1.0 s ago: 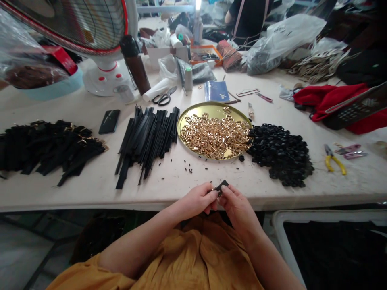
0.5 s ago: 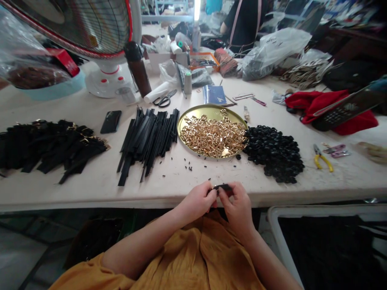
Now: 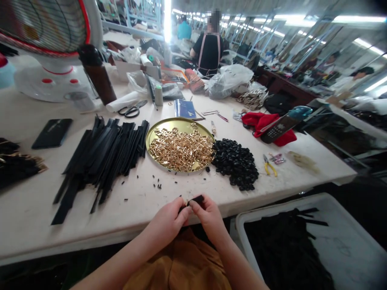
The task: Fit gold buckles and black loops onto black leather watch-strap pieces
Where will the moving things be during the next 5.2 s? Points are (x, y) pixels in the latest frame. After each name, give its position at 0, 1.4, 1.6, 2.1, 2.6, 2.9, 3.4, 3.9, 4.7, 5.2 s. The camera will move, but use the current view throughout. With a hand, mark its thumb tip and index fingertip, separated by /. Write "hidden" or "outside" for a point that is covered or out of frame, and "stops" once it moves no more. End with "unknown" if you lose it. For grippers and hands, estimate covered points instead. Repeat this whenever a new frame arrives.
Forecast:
black leather strap piece: (193, 201) (198, 208) (198, 207) (197, 200) (193, 209) (194, 208) (194, 197) (198, 199) (199, 214) (198, 212)
small black loop: hidden hidden hidden (240, 178) (232, 182) (219, 190) (201, 193) (204, 197) (202, 213) (201, 210)
left hand: (190, 208)/(186, 218) (196, 212)/(191, 214) (197, 207)/(198, 207) (197, 202)/(197, 207) (193, 210)/(193, 215) (194, 211)/(194, 216) (194, 199)/(193, 205) (197, 201)/(198, 207) (199, 218)/(199, 211) (198, 217)/(197, 211)
right hand: (190, 202)/(193, 207) (197, 209)/(196, 214) (210, 203)/(207, 206) (239, 177)/(240, 177) (233, 185)/(232, 185) (220, 190)/(219, 184) (205, 195)/(204, 190) (208, 193)/(204, 192) (207, 212)/(205, 214) (203, 212)/(201, 212)

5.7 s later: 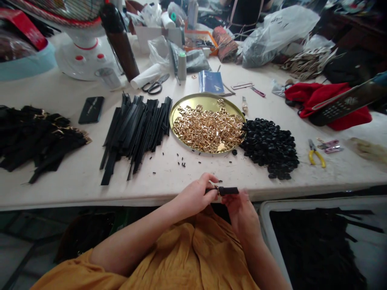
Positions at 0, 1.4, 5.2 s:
black leather strap piece: (225, 191) (216, 198) (205, 174)
gold buckle: (218, 192) (234, 198) (225, 173)
small black loop: (222, 191) (220, 197) (214, 173)
left hand: (217, 193)/(220, 185) (214, 203)/(217, 202) (146, 122)/(145, 125)
right hand: (235, 188)/(225, 192) (224, 195)/(225, 192) unknown

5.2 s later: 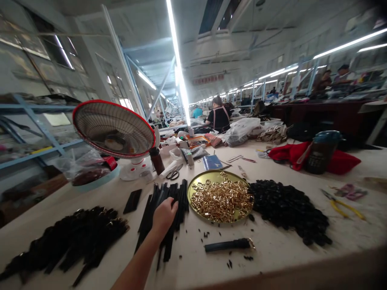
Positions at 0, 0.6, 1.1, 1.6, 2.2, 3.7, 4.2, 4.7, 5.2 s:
black leather strap piece: hidden (188, 229) (217, 234) (233, 235) (226, 244) (237, 260) (235, 245) (225, 233) (218, 231)
black leather strap piece: hidden (188, 231) (217, 235) (205, 251) (220, 257) (231, 266) (231, 248) (221, 233) (212, 237)
small black loop: hidden hidden hidden hidden (271, 215) (250, 251) (244, 241) hidden hidden
left hand: (177, 201)/(175, 203) (190, 202)/(189, 209) (207, 211)/(205, 216) (214, 226)/(219, 231) (229, 237)/(233, 239) (235, 267)/(244, 268) (238, 247)/(238, 240) (227, 234)/(231, 236) (219, 230)/(220, 236)

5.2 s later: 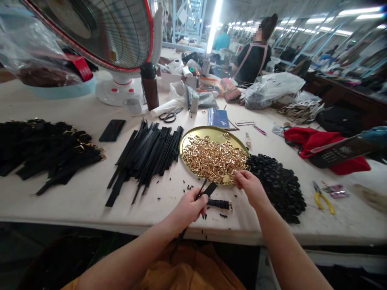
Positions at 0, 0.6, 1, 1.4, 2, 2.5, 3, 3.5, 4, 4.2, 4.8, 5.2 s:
black leather strap piece: (206, 194) (207, 195) (210, 202) (220, 211) (225, 222) (224, 219) (222, 219) (226, 225) (225, 223) (222, 221) (228, 218) (230, 228)
black leather strap piece: (197, 198) (202, 198) (206, 201) (216, 210) (218, 223) (214, 219) (212, 218) (213, 221) (213, 224) (211, 216) (216, 216) (218, 226)
gold buckle: (233, 173) (217, 205) (219, 211) (231, 207) (238, 216) (222, 224) (221, 225) (223, 231) (224, 228) (222, 226) (222, 223) hidden
left hand: (208, 195)/(206, 199) (216, 204)/(215, 201) (222, 213)/(217, 208) (219, 219)/(219, 222) (224, 230)/(222, 234) (224, 228)/(219, 230) (220, 224)/(217, 228) (222, 227)/(218, 232) (222, 230)/(217, 233) (221, 227)/(217, 229) (222, 225)/(218, 230) (222, 234)/(218, 237)
right hand: (234, 172)/(235, 178) (218, 209)/(216, 216) (221, 214)/(221, 209) (234, 209)/(232, 204) (239, 219)/(241, 218) (229, 224)/(226, 227) (226, 220)/(224, 221) (231, 223)/(229, 223) (225, 224)/(221, 223) (226, 221)/(221, 222) (225, 221)/(223, 223) (228, 230)/(226, 232)

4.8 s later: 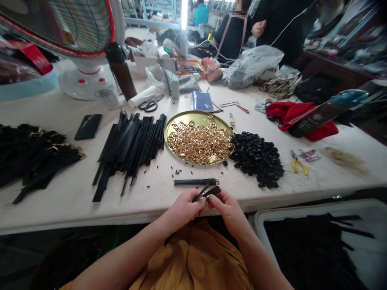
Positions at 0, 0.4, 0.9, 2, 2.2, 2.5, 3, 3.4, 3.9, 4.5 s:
black leather strap piece: (212, 193) (214, 200) (217, 199) (208, 184) (209, 183) (206, 186) (207, 188) (207, 189) (207, 197) (207, 202)
black leather strap piece: (201, 193) (203, 201) (205, 200) (200, 182) (200, 181) (197, 184) (199, 184) (200, 190) (199, 192) (200, 199)
small black loop: hidden hidden hidden (225, 164) (221, 181) (214, 186) (213, 186) (213, 186) (211, 196) (209, 203)
left hand: (206, 199)/(204, 204) (207, 207)/(204, 210) (208, 206)/(206, 209) (209, 187)/(206, 191) (210, 186)/(209, 189) (205, 190)/(204, 194) (206, 193)/(204, 197) (204, 195)/(203, 199) (203, 200)/(202, 204) (203, 206)/(204, 210)
right hand: (209, 195)/(208, 197) (210, 202)/(210, 204) (211, 201)/(212, 201) (228, 169)/(229, 171) (225, 180)/(223, 175) (217, 187)/(215, 181) (214, 189)/(213, 181) (214, 189)/(217, 189) (215, 193)/(214, 196) (212, 200)/(211, 202)

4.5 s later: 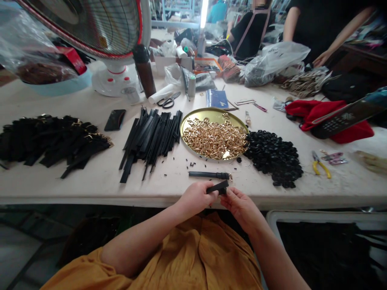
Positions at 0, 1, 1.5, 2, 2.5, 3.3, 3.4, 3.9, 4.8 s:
black leather strap piece: (221, 191) (226, 181) (231, 202) (225, 204) (221, 187) (226, 199) (227, 202) (224, 183) (197, 174)
black leather strap piece: (215, 188) (218, 187) (218, 195) (217, 198) (211, 190) (215, 199) (215, 199) (215, 186) (206, 187)
gold buckle: hidden (222, 194) (226, 194) (230, 193) (234, 193) (236, 198) (238, 199) (232, 183) (230, 176)
left hand: (217, 193)/(218, 198) (221, 192)/(221, 185) (223, 201)/(216, 196) (225, 208)/(222, 199) (216, 198)/(214, 199) (223, 206)/(219, 212) (221, 206)/(217, 213) (225, 190)/(218, 190) (221, 171)/(225, 165)
right hand: (226, 189)/(224, 192) (227, 189)/(224, 190) (229, 197)/(223, 197) (227, 195)/(232, 194) (225, 190)/(225, 188) (229, 198)/(228, 196) (229, 199)/(228, 196) (227, 184)/(226, 180) (255, 151)/(257, 146)

